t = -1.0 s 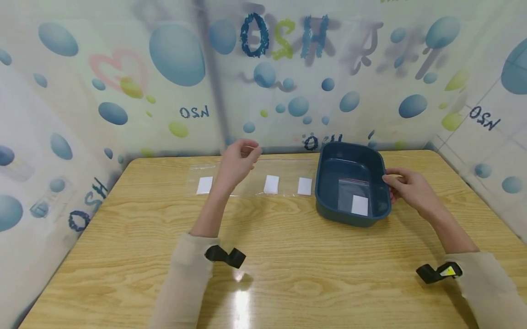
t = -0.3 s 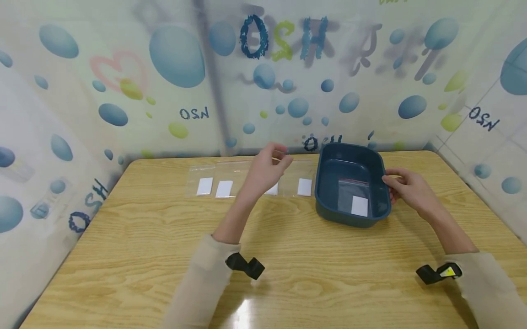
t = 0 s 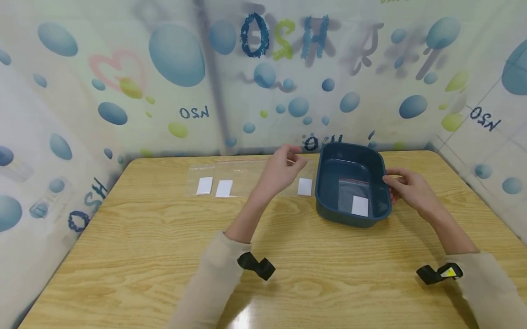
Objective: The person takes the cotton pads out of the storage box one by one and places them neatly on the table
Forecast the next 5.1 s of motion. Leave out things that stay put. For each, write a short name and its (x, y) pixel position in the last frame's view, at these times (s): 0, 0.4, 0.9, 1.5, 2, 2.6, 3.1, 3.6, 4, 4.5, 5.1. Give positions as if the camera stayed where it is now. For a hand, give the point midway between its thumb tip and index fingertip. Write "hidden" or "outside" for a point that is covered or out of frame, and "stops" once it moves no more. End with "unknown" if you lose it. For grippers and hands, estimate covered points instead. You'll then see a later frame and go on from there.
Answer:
clear zip bag with white cotton pad: (354, 197) (354, 197) (354, 197) (354, 197) (354, 197) (354, 197) (358, 197) (358, 196) (358, 191) (361, 181) (351, 174)
left hand: (300, 155) (318, 160) (334, 172) (339, 176) (339, 180) (339, 190) (339, 191) (341, 192) (346, 185) (349, 178) (336, 173)

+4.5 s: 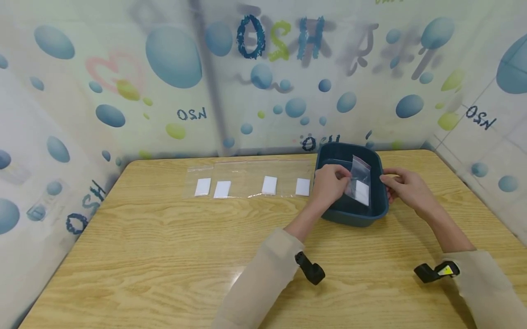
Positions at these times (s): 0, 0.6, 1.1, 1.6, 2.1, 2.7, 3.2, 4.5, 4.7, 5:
clear zip bag with white cotton pad: (358, 181) (348, 174) (340, 171) (328, 173) (315, 176) (300, 181) (287, 188) (279, 213) stops
left hand: (346, 177) (333, 173) (324, 171) (312, 173) (298, 177) (283, 182) (272, 191) (265, 215) (264, 217) (263, 220)

